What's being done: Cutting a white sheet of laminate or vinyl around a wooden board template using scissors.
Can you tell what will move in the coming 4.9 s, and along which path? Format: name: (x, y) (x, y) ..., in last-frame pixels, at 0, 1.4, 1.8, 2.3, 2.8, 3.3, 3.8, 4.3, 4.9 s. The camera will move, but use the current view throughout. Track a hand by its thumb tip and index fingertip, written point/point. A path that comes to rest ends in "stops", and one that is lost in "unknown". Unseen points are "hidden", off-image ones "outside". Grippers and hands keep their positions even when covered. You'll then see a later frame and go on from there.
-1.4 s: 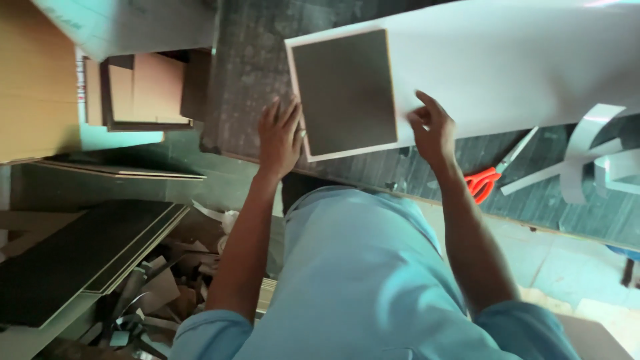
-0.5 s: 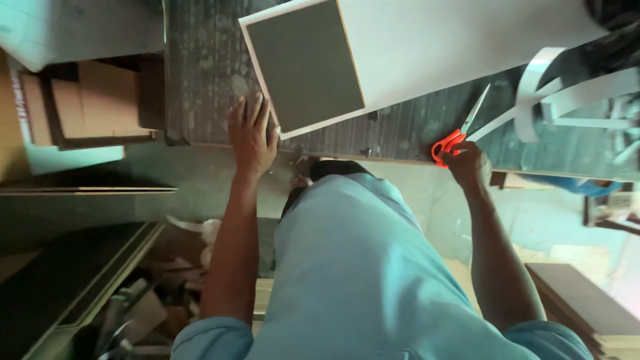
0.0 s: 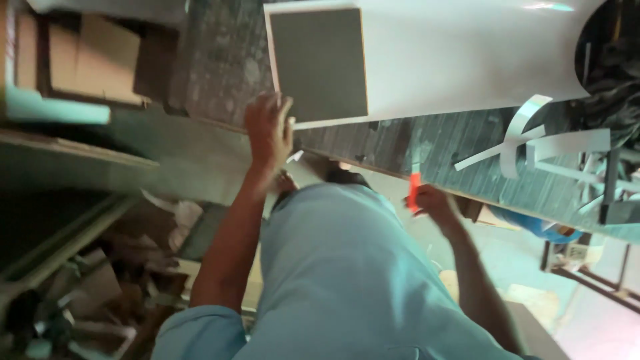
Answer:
orange-handled scissors: (415, 178) (376, 158) (373, 156) (372, 152) (368, 139) (363, 111) (356, 79) (348, 57) (340, 67)
dark wooden template board: (319, 65) (309, 83) (299, 77) stops
long white laminate sheet: (450, 58) (422, 59) (416, 39) stops
left hand: (290, 119)/(287, 98) (326, 144)/(327, 128) (345, 141)/(347, 117) (344, 140)/(346, 116) (341, 141)/(345, 116) (341, 141)/(344, 117) (340, 147)/(344, 122) (338, 149)/(344, 124) (338, 158)/(345, 134)
right hand: (417, 198)/(412, 194) (377, 177)/(370, 175) (375, 175)/(367, 174) (371, 175)/(365, 170) (371, 159)/(362, 158) (365, 129)/(362, 132) (363, 93)/(355, 100) (351, 70)/(347, 79) (348, 89)/(344, 96)

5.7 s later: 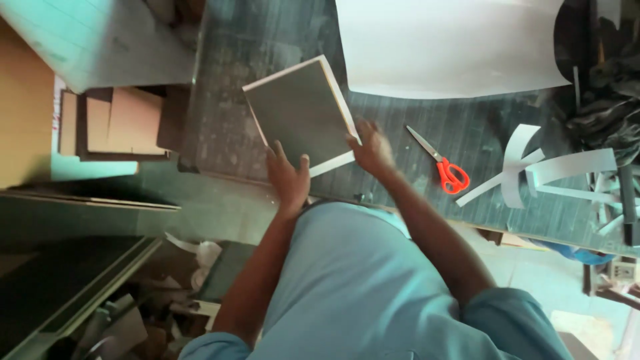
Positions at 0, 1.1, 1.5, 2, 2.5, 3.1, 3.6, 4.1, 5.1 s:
dark wooden template board: (300, 118) (292, 140) (263, 151) (375, 101) (459, 115) (318, 116) (309, 122) (308, 115) (291, 107)
long white laminate sheet: (450, 42) (450, 42) (450, 42) (450, 42) (410, 42) (388, 98) (375, 98) stops
cut white laminate piece: (302, 118) (312, 110) (514, 82) hidden hidden hidden hidden hidden hidden
left hand: (303, 156)/(273, 141) (260, 162)/(271, 152) (260, 178)/(269, 166) (343, 119)/(349, 120) (322, 105)/(327, 117) (285, 166)/(275, 161) (279, 176)/(265, 146) (281, 172)/(272, 136) (314, 187)/(306, 161)
right hand: (352, 139)/(356, 126) (334, 154)/(330, 134) (523, 156)/(523, 143) outside (485, 140)/(489, 117) (359, 116)/(358, 98) (354, 131)/(354, 119) (358, 135)/(354, 114) (441, 175)/(444, 159)

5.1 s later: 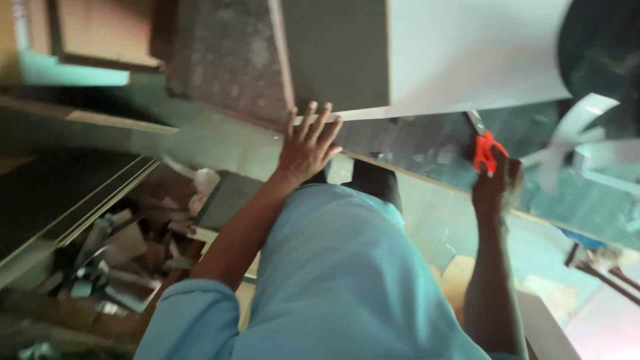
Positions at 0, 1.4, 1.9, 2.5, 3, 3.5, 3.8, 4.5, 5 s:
orange-handled scissors: (484, 140) (395, 160) (379, 161) (362, 141) (363, 146) (362, 130) (368, 114) (387, 90) (402, 76)
dark wooden template board: (335, 50) (319, 40) (288, 63) (287, 71) (289, 68) (295, 66) (307, 72) (331, 68) (344, 70)
long white laminate sheet: (440, 52) (409, 31) (377, 42) (369, 52) (374, 49) (379, 52) (389, 64) (448, 71) (479, 100)
left hand: (339, 150)/(338, 119) (280, 106)/(282, 111) (266, 126)/(274, 123) (292, 115)/(287, 115) (314, 107)/(308, 105) (321, 111)/(312, 108) (327, 117)/(324, 114) (342, 121)/(340, 121) (347, 125)/(343, 130)
right hand: (480, 167)/(491, 151) (399, 178)/(392, 179) (383, 181)/(376, 181) (368, 157)/(356, 159) (368, 163)/(362, 164) (368, 147)/(357, 148) (372, 130)/(363, 140) (386, 108)/(379, 102) (402, 98)/(391, 98)

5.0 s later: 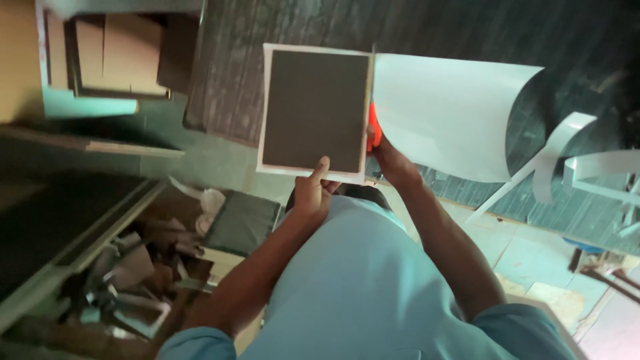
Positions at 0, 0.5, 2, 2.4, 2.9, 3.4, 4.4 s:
orange-handled scissors: (372, 110) (486, 168) (563, 157) stops
dark wooden template board: (315, 112) (312, 88) (391, 113) (401, 105) (405, 114) (394, 113) (391, 114)
cut white laminate piece: (315, 115) (313, 94) hidden hidden hidden hidden hidden
left hand: (325, 161)/(323, 164) (312, 146)/(310, 141) (344, 129)/(351, 120) (374, 150)/(378, 140) (335, 136)/(333, 120) (343, 136)/(350, 108) (339, 134)/(346, 104)
right hand: (373, 131)/(364, 131) (486, 187)/(487, 183) (601, 145)/(604, 134) (444, 139)/(459, 117) (448, 112)/(460, 89) (435, 114)/(448, 97) (435, 142)/(434, 128)

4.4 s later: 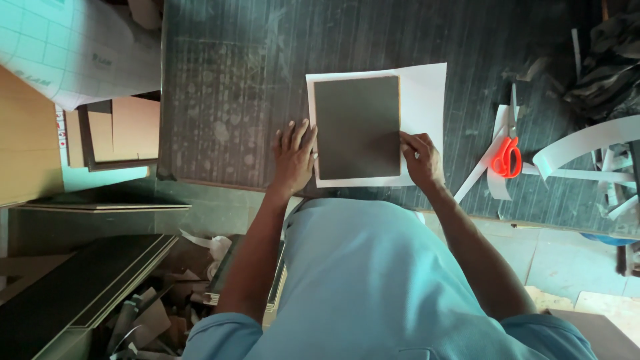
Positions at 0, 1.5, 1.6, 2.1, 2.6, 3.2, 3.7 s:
dark wooden template board: (358, 128) (352, 111) (351, 112) (345, 114) stops
long white laminate sheet: (378, 126) (373, 110) (371, 110) (362, 110) stops
left hand: (315, 155)/(315, 127) (309, 153)/(309, 128) (309, 152)/(308, 128) (311, 159)/(305, 135) stops
right hand: (405, 145)/(401, 133) (426, 146)/(439, 128) (425, 148)/(437, 129) (385, 140)/(394, 111) (380, 149)/(384, 115) stops

